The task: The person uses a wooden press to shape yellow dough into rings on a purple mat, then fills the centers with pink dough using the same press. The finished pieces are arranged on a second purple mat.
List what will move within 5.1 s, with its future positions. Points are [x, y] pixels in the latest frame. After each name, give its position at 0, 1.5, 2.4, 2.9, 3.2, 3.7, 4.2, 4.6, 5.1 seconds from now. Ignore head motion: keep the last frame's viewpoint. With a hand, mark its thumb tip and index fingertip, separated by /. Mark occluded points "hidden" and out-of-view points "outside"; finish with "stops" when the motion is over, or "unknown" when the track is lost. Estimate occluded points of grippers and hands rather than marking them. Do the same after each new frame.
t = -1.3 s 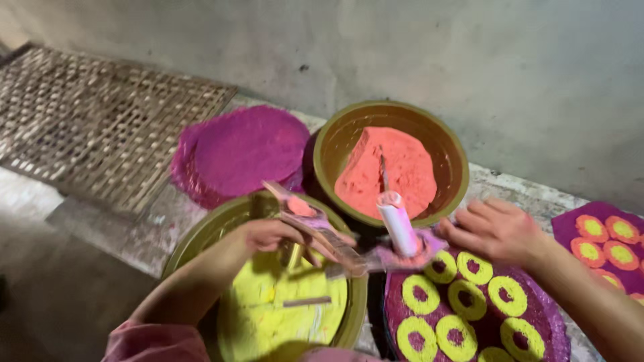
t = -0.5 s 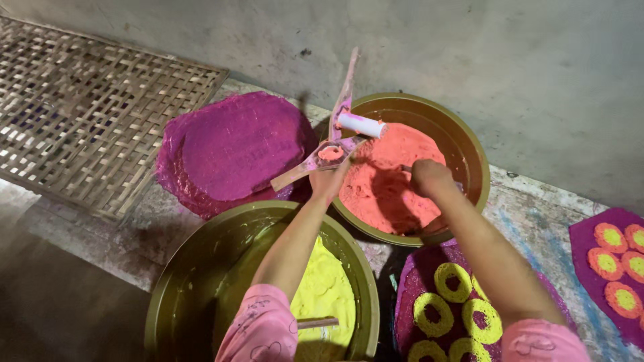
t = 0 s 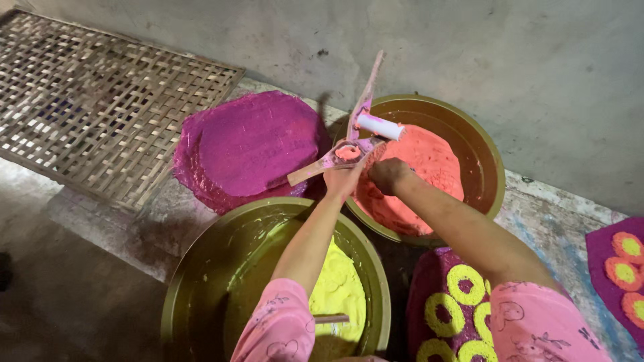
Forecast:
pink-stained wooden dough press: [349, 144] [346, 250] [359, 280] [349, 301] [339, 299] [346, 291] [298, 256] [316, 247] [441, 304]
knife coated in pink dough: [372, 171] [386, 265] [391, 280] [392, 307] [392, 311] [373, 310] [351, 296] [356, 276] [390, 242]
left hand: [377, 142]/[357, 129] [354, 263]/[350, 243] [380, 301]/[361, 253] [363, 318]/[365, 279] [360, 312]/[363, 294] [361, 299]/[355, 269] [320, 266]/[286, 228] [320, 248]/[307, 220] [407, 344]/[420, 327]
right hand: [379, 180]/[375, 180] [410, 318]/[393, 278] [421, 321]/[417, 310] outside/[435, 347] outside/[434, 352] outside/[404, 350] [382, 355]/[363, 323] [381, 336]/[369, 307] [532, 327]/[486, 238]

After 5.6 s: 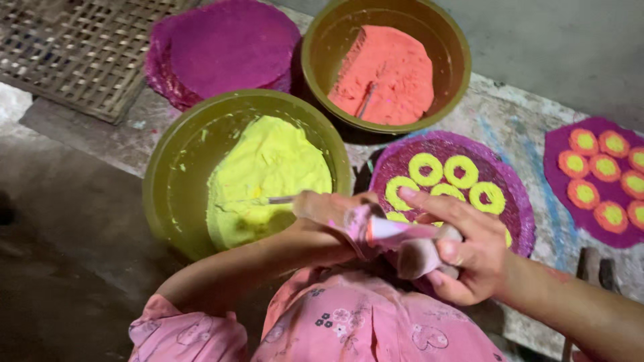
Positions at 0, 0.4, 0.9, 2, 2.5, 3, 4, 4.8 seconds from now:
pink-stained wooden dough press: [387, 233] [457, 234] [467, 244] [434, 220] [485, 220] [479, 218] [522, 254] outside
dark purple mat with yellow dough rings: [449, 196] [449, 196] [449, 196] [449, 196] [449, 196] [449, 196] [449, 196] [445, 210]
round black base with purple cover: [453, 203] [453, 203] [453, 203] [453, 203] [453, 203] [453, 203] [453, 203] [445, 216]
left hand: [381, 260]/[385, 238] [442, 265]/[460, 226] [404, 199]/[435, 171] [374, 155]/[392, 156] [428, 151]/[442, 152] [431, 143]/[448, 150] [483, 166]/[507, 179] [380, 233]/[359, 200]
right hand: [430, 266]/[436, 239] [547, 284]/[488, 225] [523, 275]/[466, 283] [463, 243]/[444, 245] [510, 247]/[489, 267] [502, 245]/[475, 236] [544, 286]/[516, 297] outside/[574, 294]

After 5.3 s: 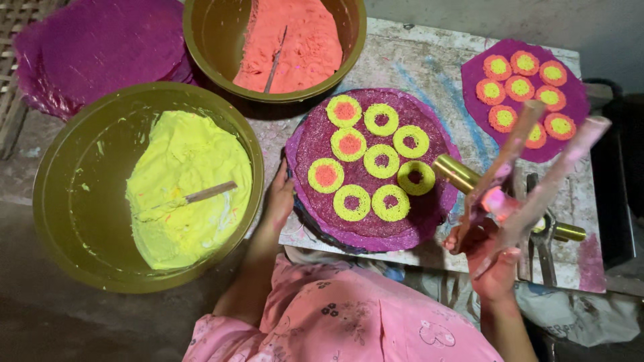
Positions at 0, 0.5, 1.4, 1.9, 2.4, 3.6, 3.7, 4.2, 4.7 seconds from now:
pink-stained wooden dough press: [500, 201] [390, 197] [490, 155] [479, 171] [391, 183] [422, 190] [423, 193] [428, 149] [418, 138]
dark purple mat with yellow dough rings: [372, 169] [360, 162] [365, 165] [379, 164] stops
round black base with purple cover: [372, 174] [361, 167] [364, 172] [377, 169] stops
left hand: [296, 171]/[287, 148] [299, 125]/[349, 111] [284, 156]/[277, 149] [337, 151]/[317, 122] [321, 118]/[337, 126] [372, 118]/[381, 127] [375, 119]/[383, 129] [379, 72]/[391, 79] [361, 66]/[377, 81]
right hand: [521, 257]/[465, 223] [430, 200]/[407, 230] [466, 175]/[467, 158] [472, 199]/[451, 186] [416, 199]/[414, 227] [443, 211]/[440, 236] [445, 212]/[444, 243] [447, 165]/[435, 197] [431, 154]/[438, 182]

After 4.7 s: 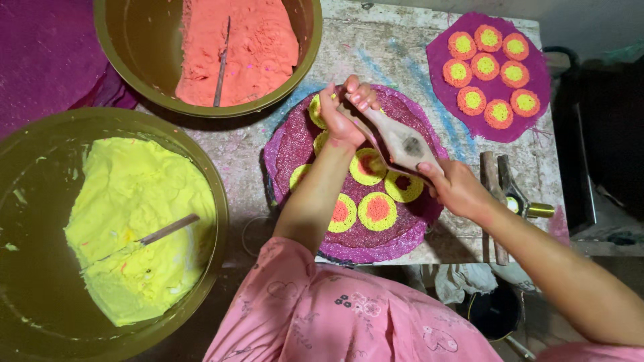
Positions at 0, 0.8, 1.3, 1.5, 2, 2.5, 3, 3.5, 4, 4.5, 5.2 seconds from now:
pink-stained wooden dough press: [401, 144] [425, 167] [434, 137] [424, 124] [412, 115] [386, 93] [391, 91] [422, 54] [386, 62] stops
left hand: [329, 69]/[349, 85] [379, 88]/[392, 108] [388, 51]/[401, 68] [381, 37]/[393, 55] [367, 26]/[385, 45] [333, 0]/[351, 24] [333, 15]/[374, 16] [352, 95]/[341, 72] [279, 197]/[273, 184] [288, 173]/[277, 155] [287, 162]/[280, 159]
right hand: [415, 159]/[423, 184] [451, 190]/[452, 198] [456, 158]/[455, 182] [447, 142]/[452, 147] [431, 130]/[435, 146] [400, 103]/[406, 99] [410, 99]/[413, 111] [432, 65]/[440, 85] [398, 83]/[413, 67] [429, 142]/[436, 131] [421, 134]/[425, 128]

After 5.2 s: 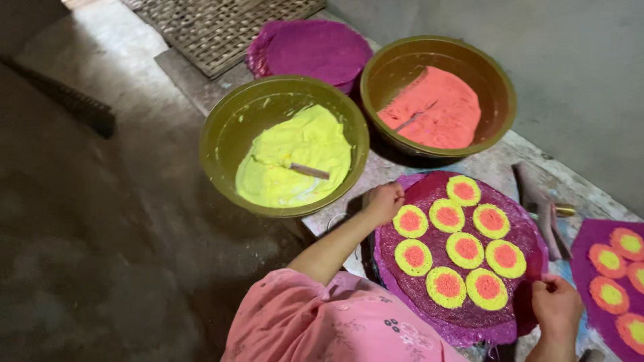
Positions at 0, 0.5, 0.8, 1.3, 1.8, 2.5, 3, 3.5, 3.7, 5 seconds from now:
dark wooden press with yellow dough: outside outside outside outside outside outside outside [565, 346] [554, 333] [440, 243]
dark purple mat with yellow dough rings: [459, 249] [516, 266] [617, 326] [625, 338] [611, 326] stops
round black base with purple cover: [453, 257] [453, 257] [453, 257] [453, 257] [453, 257] [442, 246] [444, 230] stops
thin white ring mold: [339, 236] [339, 236] [339, 236] [339, 236] [339, 236] [339, 236] [339, 236] [357, 257] [406, 249] [405, 243]
left hand: [409, 196]/[407, 191] [493, 195]/[491, 192] [629, 243]/[624, 235] outside [464, 211]/[467, 200] [387, 226]/[384, 199] [336, 228]/[346, 207] [350, 241]/[352, 235] [398, 232]/[399, 227] [417, 169]/[418, 180]
right hand: [535, 270]/[543, 270] [625, 299]/[623, 303] outside outside outside outside outside [475, 360]/[506, 325] [471, 350]/[501, 319] [448, 260]/[453, 293]

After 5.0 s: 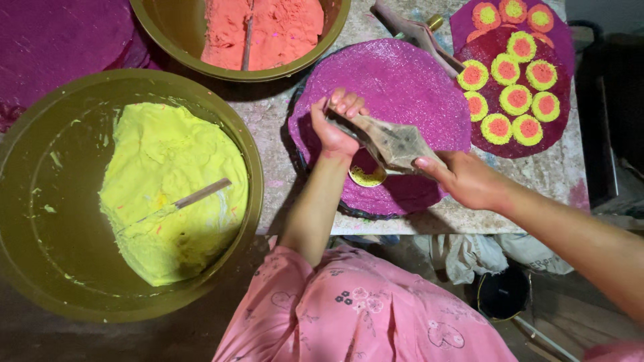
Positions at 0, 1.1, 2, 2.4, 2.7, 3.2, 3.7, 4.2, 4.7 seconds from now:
dark wooden press with yellow dough: [394, 144] [508, 175] [319, 283] [217, 288] [133, 241] [20, 229] [22, 224] outside [8, 249]
knife coated in yellow dough: [183, 202] [183, 202] [183, 202] [183, 202] [183, 202] [183, 202] [169, 194] [154, 186] [95, 218]
thin white ring mold: [367, 170] [371, 165] [340, 113] stops
left hand: [322, 89]/[333, 101] [377, 189]/[369, 136] [298, 292]/[310, 263] [206, 251]/[217, 249] [118, 276]/[141, 253] [66, 220]/[6, 212] [68, 216]/outside [28, 244]/outside [36, 236]/outside
right hand: [419, 159]/[433, 177] [540, 215]/[478, 210] [394, 273]/[358, 215] [281, 267]/[290, 243] [203, 152]/[166, 134] [69, 174]/[24, 152] [27, 244]/outside [168, 196]/[155, 185] [99, 215]/[111, 211]

